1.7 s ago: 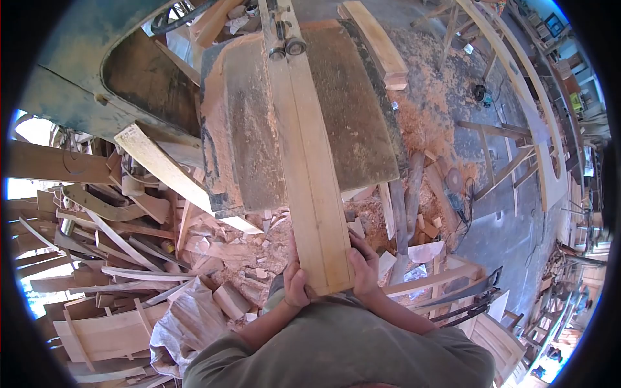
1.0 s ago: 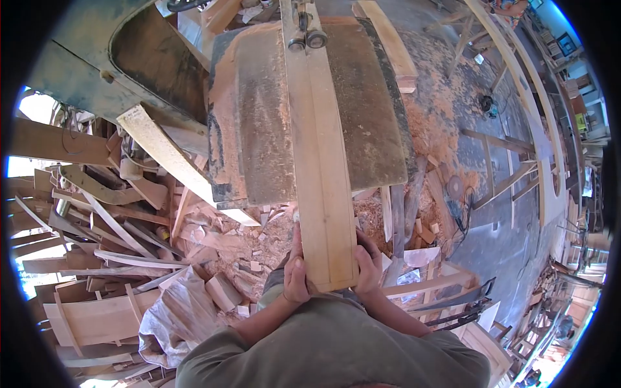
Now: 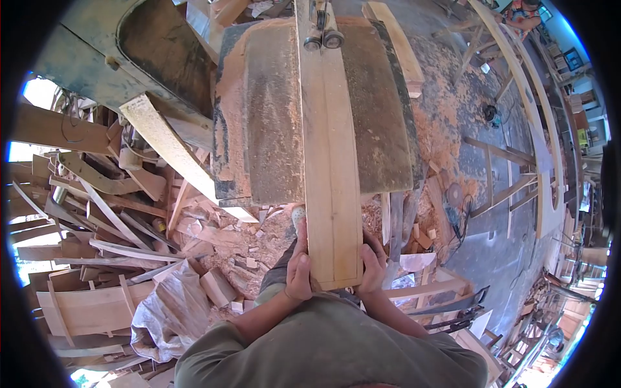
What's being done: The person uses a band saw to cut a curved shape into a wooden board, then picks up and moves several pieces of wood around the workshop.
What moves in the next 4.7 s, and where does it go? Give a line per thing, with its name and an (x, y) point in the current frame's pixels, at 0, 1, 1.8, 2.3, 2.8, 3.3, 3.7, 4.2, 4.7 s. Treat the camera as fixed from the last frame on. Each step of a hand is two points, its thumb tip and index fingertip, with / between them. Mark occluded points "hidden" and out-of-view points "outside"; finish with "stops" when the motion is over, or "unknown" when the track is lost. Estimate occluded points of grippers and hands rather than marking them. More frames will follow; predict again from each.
long pale wooden board with pencil line: (328, 144) (329, 142) (329, 132) (328, 133) (330, 133) (330, 130) stops
left hand: (306, 255)/(306, 226) (304, 247)/(305, 223) (296, 241)/(306, 215) (303, 240)/(307, 213) (307, 236)/(307, 210) (307, 231)/(307, 206) (306, 228)/(308, 202) unknown
right hand: (364, 246)/(356, 230) (366, 239)/(360, 223) (364, 242)/(357, 216) (362, 235)/(357, 211) (362, 231)/(358, 207) (364, 227)/(358, 204) (365, 224)/(358, 203) (367, 219)/(358, 199) (367, 215)/(360, 196)

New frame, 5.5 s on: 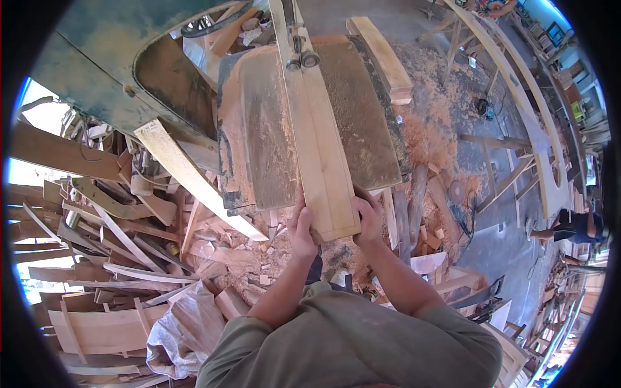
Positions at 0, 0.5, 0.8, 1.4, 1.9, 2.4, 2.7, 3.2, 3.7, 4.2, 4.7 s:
left hand: (307, 209)/(303, 187) (296, 206)/(300, 185) (299, 207)/(300, 183) (294, 200)/(299, 181) (294, 198)/(300, 178) (306, 202)/(298, 181) (301, 200)/(296, 179) (291, 194)/(298, 173) (291, 190)/(298, 171) (290, 186)/(295, 166) (290, 182)/(294, 161)
right hand: (354, 200)/(347, 184) (355, 194)/(345, 181) (353, 192)/(345, 180) (351, 190)/(344, 177) (351, 186)/(342, 174) (349, 184)/(341, 171) (348, 182)/(341, 169) (348, 178)/(341, 167) (347, 174)/(340, 163) (348, 172)/(339, 162) (347, 167)/(338, 158)

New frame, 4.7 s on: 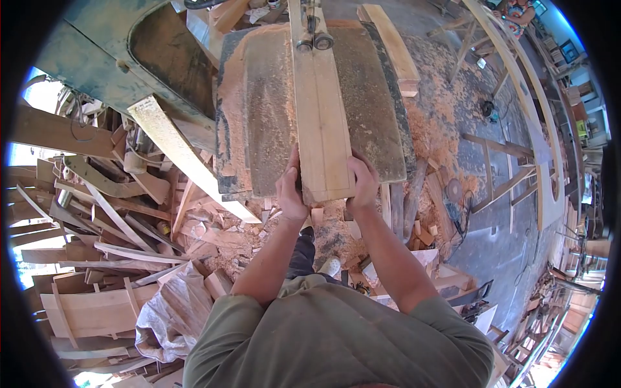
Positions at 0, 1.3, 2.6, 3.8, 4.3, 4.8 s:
long pale wooden board with pencil line: (320, 105) (319, 98) (318, 95) (317, 93) (317, 94) (318, 86)
left hand: (291, 171)/(297, 148) (288, 161)/(297, 142) (299, 158)/(294, 139) (293, 138)/(304, 142) (296, 133)/(308, 138) (298, 131)/(302, 135)
right hand: (353, 160)/(343, 149) (352, 151)/(344, 141) (341, 137)/(340, 123) (338, 126)/(339, 118) (341, 122)/(339, 114) (340, 120)/(340, 112)

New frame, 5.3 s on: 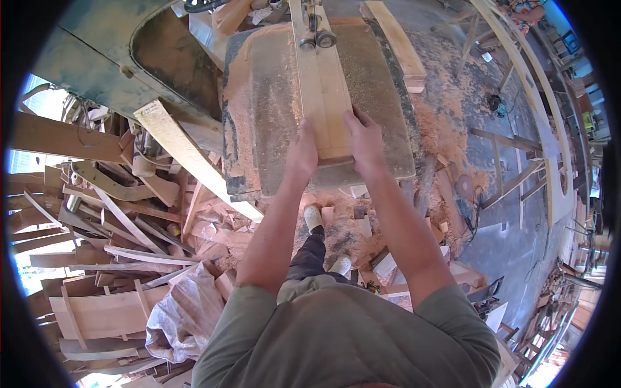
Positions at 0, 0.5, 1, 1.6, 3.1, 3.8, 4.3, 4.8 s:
long pale wooden board with pencil line: (322, 83) (320, 69) (320, 74) (322, 78) (321, 75) stops
left hand: (304, 119)/(307, 131) (303, 115)/(301, 128) (302, 112)/(304, 125) (303, 108)/(308, 120) (302, 96)/(304, 112) (301, 92)/(301, 105) (299, 88)/(301, 100) (299, 85)/(300, 100)
right hand: (348, 114)/(347, 106) (346, 109)/(345, 103) (350, 105)/(345, 105) (351, 101)/(347, 102) (348, 89)/(345, 89) (347, 84)/(340, 87) (346, 80)/(341, 87) (347, 77)/(343, 87)

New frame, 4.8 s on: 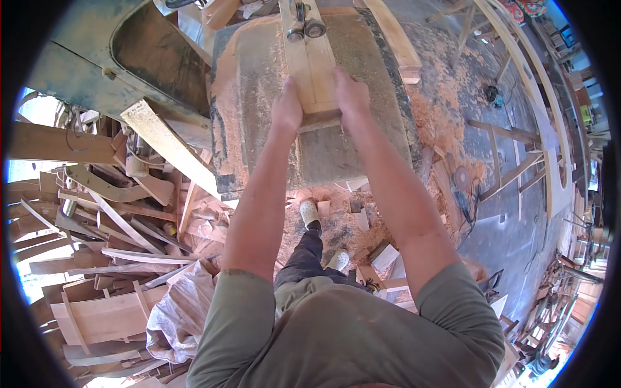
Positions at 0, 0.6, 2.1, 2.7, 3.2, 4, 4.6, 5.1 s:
long pale wooden board with pencil line: (310, 61) (310, 59) (309, 55) (309, 53) stops
left hand: (287, 78)/(289, 93) (287, 75)/(288, 90) (286, 65)/(289, 80) (286, 63)/(292, 76) (286, 61)/(289, 76) (286, 56)/(289, 71) (284, 52)/(291, 67) (286, 49)/(289, 64)
right hand: (338, 67)/(334, 78) (337, 65)/(332, 75) (335, 57)/(332, 66) (334, 55)/(332, 64) (331, 51)/(334, 61) (332, 47)/(331, 58) (332, 45)/(328, 56) (332, 41)/(329, 53)

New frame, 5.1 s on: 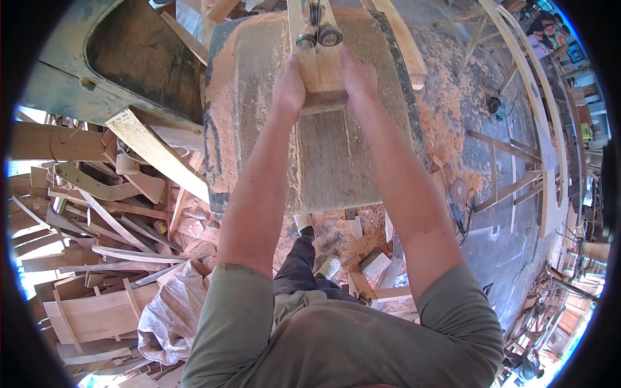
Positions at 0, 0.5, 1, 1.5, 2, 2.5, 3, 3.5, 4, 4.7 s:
long pale wooden board with pencil line: (318, 54) (318, 51) (317, 49) (317, 48) (317, 40) (316, 36) (317, 38) (316, 34) (313, 20) (317, 37)
left hand: (292, 54)/(294, 70) (292, 52)/(292, 65) (287, 49)/(293, 64) (290, 47)/(292, 59) (287, 43)/(293, 57) (286, 41)/(294, 53) unknown
right hand: (346, 50)/(340, 62) (344, 47)/(340, 58) (342, 44)/(341, 55) (343, 42)/(340, 53) (342, 39)/(339, 49) (341, 36)/(335, 45) (336, 33)/(332, 44) (335, 32)/(332, 35) stops

